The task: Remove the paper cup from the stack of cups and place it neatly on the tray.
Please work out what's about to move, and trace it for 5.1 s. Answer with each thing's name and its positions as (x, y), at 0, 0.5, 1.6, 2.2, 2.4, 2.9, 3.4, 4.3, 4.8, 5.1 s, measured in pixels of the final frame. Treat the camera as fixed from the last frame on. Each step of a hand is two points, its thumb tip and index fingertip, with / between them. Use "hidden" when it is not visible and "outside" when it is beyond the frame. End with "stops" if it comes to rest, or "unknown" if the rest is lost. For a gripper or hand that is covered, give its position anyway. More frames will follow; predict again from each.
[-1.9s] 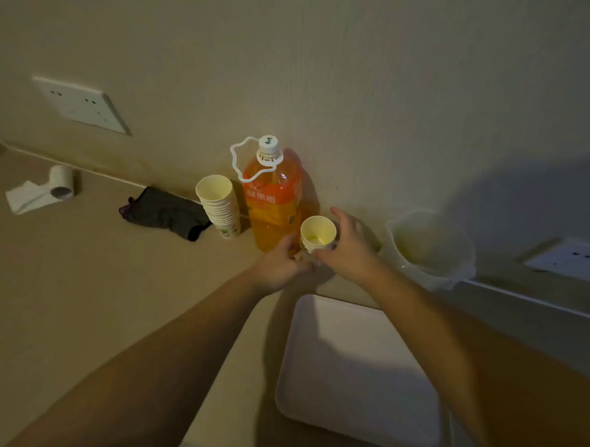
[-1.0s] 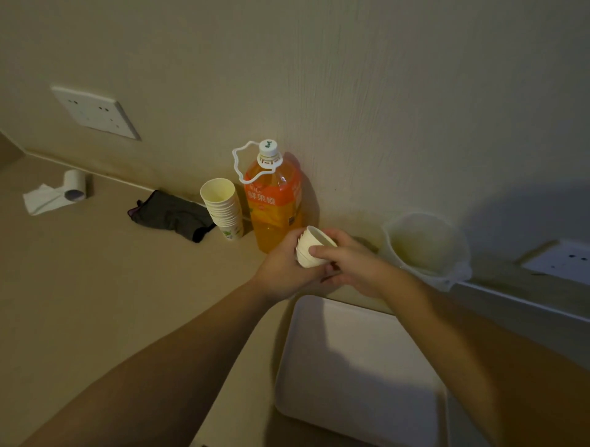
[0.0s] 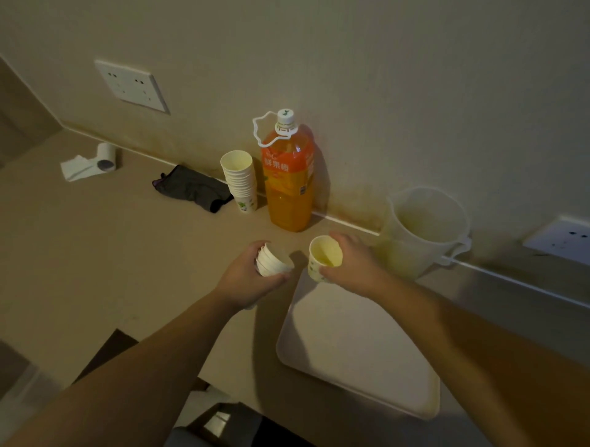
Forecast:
short stack of paper cups: (267, 267) (274, 278) (301, 289) (305, 268) (305, 260) (278, 315) (269, 308) (313, 270) (285, 304) (280, 311)
white plastic tray: (360, 341) (360, 341) (360, 341) (360, 341) (360, 341) (361, 334) (338, 321) (318, 313) stops
leaf-print paper cup: (324, 257) (319, 275) (283, 258) stops
leaf-print paper cup: hidden hidden (364, 263) (359, 285) (358, 286) (312, 263) stops
left hand: (289, 274)/(272, 242) (293, 290)/(278, 256) (322, 302)/(305, 258) (325, 286)/(313, 248) (322, 280)/(315, 242) (301, 319)/(294, 292) (292, 311)/(287, 287) (340, 280)/(337, 242) (306, 320)/(301, 274) (292, 334)/(292, 280)
right hand: (318, 266)/(331, 230) (317, 288)/(325, 247) (369, 264)/(375, 232) (353, 294)/(367, 263) (347, 300)/(367, 262) (387, 323)/(412, 308) (373, 318)/(399, 308) (327, 266)/(325, 234) (358, 275)/(354, 257) (333, 280)/(351, 252)

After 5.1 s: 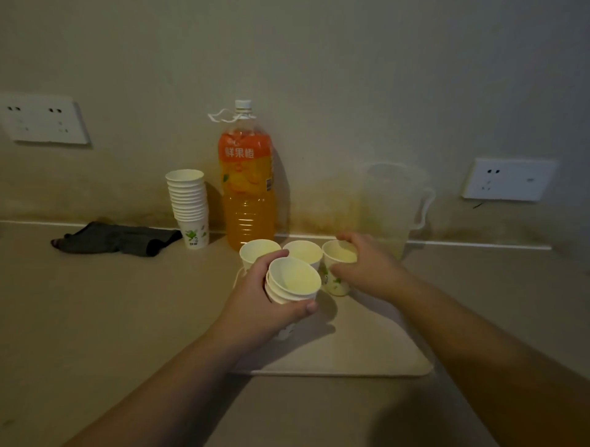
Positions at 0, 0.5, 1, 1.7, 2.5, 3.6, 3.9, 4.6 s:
short stack of paper cups: (289, 293) (296, 298) (327, 293) (332, 296) (324, 297) (248, 301) (257, 297) (257, 289)
leaf-print paper cup: (338, 266) (339, 265) (342, 255) stops
leaf-print paper cup: hidden hidden hidden (383, 246) (379, 268) (384, 267) stops
left hand: (318, 309)/(292, 252) (326, 309)/(299, 260) (358, 297)/(333, 264) (358, 294)/(332, 260) (351, 299)/(322, 259) (270, 315)/(240, 272) (278, 318)/(251, 274) (278, 309)/(250, 268)
right hand: (331, 263)/(337, 232) (335, 270)/(340, 229) (328, 279)/(323, 256) (395, 237)/(394, 214) (376, 272)/(381, 230) (291, 286)/(301, 240) (295, 302)/(309, 249) (299, 304)/(316, 250)

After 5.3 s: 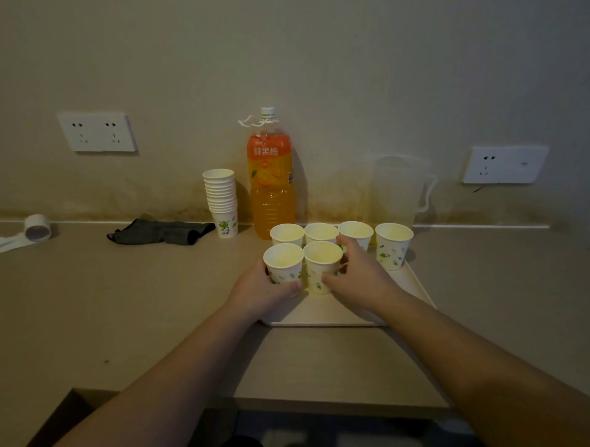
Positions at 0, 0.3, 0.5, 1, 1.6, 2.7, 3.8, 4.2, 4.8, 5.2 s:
tall stack of paper cups: (222, 203) (222, 203) (222, 203) (222, 203) (222, 203) (221, 212) (303, 288) (307, 291) (315, 293) (345, 295)
leaf-print paper cup: hidden hidden hidden hidden hidden hidden (376, 256) (360, 263) (362, 263) (364, 258)
left hand: (303, 282)/(278, 252) (303, 281)/(280, 252) (303, 282)/(280, 254) (294, 277)/(260, 241) (212, 205)/(192, 186) (243, 206)/(223, 165) (337, 272)/(307, 230) (335, 276)/(307, 234) (344, 276)/(318, 237) (381, 279)/(353, 235)
right hand: (321, 274)/(335, 232) (315, 277)/(334, 229) (319, 277)/(335, 230) (312, 264)/(332, 214) (230, 212)/(241, 178) (227, 167)/(241, 154) (367, 252)/(381, 213) (356, 260)/(371, 223) (360, 264)/(369, 225) (366, 241)/(358, 231)

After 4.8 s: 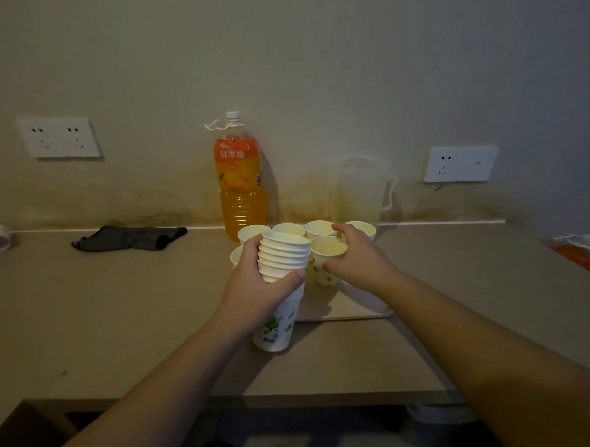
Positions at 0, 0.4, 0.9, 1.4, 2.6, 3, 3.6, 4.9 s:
tall stack of paper cups: (279, 290) (309, 291) (306, 298) (307, 297) (245, 311) (191, 321) (185, 290) (178, 285)
leaf-print paper cup: hidden hidden (374, 238) (368, 264) stops
leaf-print paper cup: hidden hidden hidden hidden (273, 251) (266, 279) (253, 286) (255, 289)
left hand: (302, 271)/(278, 235) (338, 273)/(312, 232) (338, 277)/(310, 236) (338, 275)/(312, 242) (276, 299)/(258, 259) (218, 291)/(192, 260) (203, 273)/(162, 242) (243, 223)/(247, 215)
right hand: (323, 261)/(332, 223) (321, 237)/(318, 228) (374, 220)/(384, 206) (356, 260)/(375, 227) (269, 232)/(269, 231) (246, 264)/(264, 236) (234, 278)/(249, 249) (236, 293)/(247, 248)

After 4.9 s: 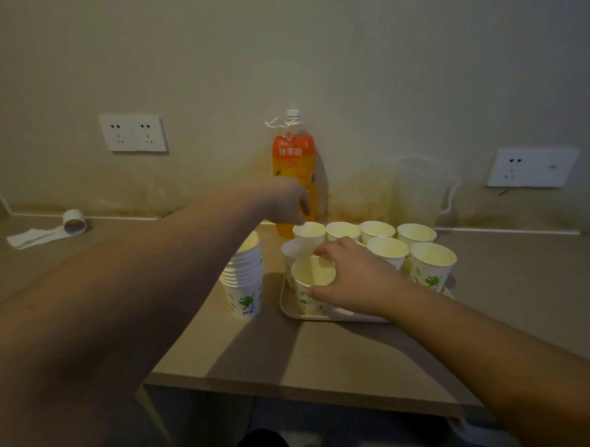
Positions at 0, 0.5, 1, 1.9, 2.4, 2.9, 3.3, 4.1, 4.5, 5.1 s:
tall stack of paper cups: (242, 278) (242, 278) (242, 278) (242, 278) (242, 278) (242, 278) (242, 278) (276, 281) (296, 301) (291, 316)
leaf-print paper cup: hidden hidden hidden hidden hidden hidden hidden hidden (318, 290) (375, 316)
left hand: (305, 219)/(307, 212) (300, 234)/(299, 230) (292, 241)/(283, 243) (291, 240)/(285, 242) (296, 230)/(285, 230) (241, 192)/(249, 204) (216, 305)/(237, 255) (297, 293)/(268, 220) (319, 315)/(295, 240) (315, 329)/(279, 257)
right hand: (303, 287)/(310, 244) (320, 232)/(314, 225) (310, 234)/(310, 234) (313, 227)/(306, 223) (296, 234)/(306, 239) (305, 284)/(299, 273) (306, 284)/(300, 275) (275, 240)/(274, 221) (305, 231)/(298, 224) (346, 279)/(355, 251)

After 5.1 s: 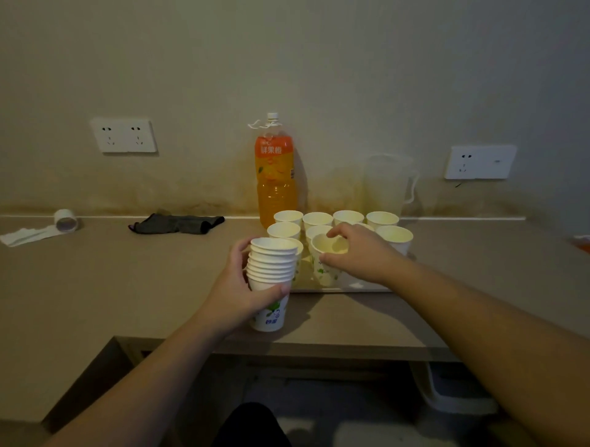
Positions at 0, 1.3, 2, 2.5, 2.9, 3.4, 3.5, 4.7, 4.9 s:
tall stack of paper cups: (271, 283) (281, 281) (285, 277) (306, 280) (334, 274) (347, 288) (344, 285) (373, 285) (372, 293)
left hand: (290, 289)/(260, 233) (299, 290)/(270, 230) (303, 286)/(274, 229) (325, 284)/(295, 232) (354, 277)/(327, 229) (369, 289)/(340, 239) (367, 288)/(339, 236) (398, 285)/(364, 243) (399, 291)/(370, 246)
right hand: (318, 253)/(327, 231) (337, 232)/(326, 227) (327, 236)/(326, 234) (329, 216)/(321, 219) (339, 238)/(338, 245) (384, 197)/(375, 209) (383, 205)/(381, 217) (385, 250)/(382, 256) (417, 200)/(414, 211)

